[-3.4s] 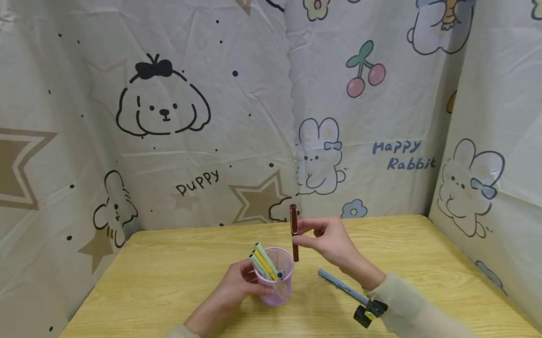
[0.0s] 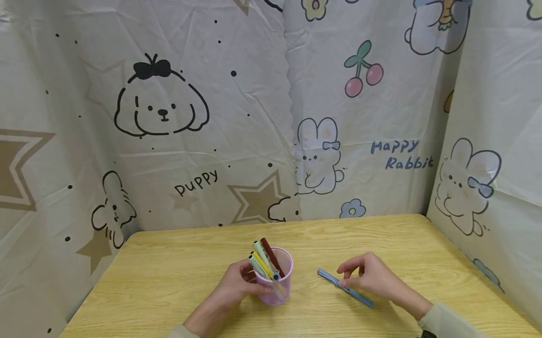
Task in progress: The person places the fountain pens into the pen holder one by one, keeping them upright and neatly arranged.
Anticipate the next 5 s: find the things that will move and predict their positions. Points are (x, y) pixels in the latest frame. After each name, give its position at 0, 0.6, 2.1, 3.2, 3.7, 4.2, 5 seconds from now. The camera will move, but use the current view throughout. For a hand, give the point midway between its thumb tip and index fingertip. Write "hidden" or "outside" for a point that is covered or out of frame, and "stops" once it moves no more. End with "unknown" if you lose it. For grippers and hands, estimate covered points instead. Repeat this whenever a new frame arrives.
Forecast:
right hand: (335, 275) (338, 281) (341, 285) (338, 283) stops

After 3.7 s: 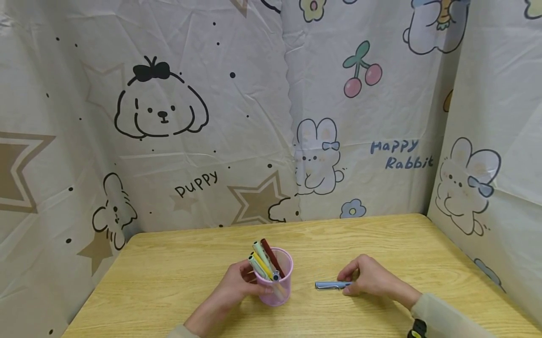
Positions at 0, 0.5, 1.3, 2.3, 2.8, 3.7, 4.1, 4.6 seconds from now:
blue fountain pen: (345, 285) (344, 285) (344, 279) (340, 271) (336, 268) (331, 263) (327, 261) (319, 257)
right hand: (338, 285) (338, 285) (337, 281) (332, 270) (330, 267) (327, 260) (322, 257) (316, 253)

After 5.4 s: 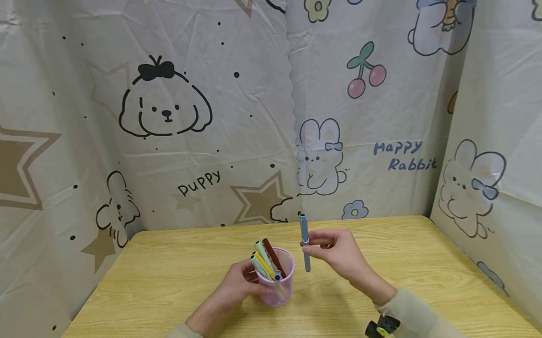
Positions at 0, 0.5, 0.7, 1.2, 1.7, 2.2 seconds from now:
blue fountain pen: (306, 243) (289, 240) (284, 242) (281, 250) (281, 252) (280, 257)
right hand: (302, 241) (285, 238) (281, 242) (276, 247) (277, 250) (277, 254)

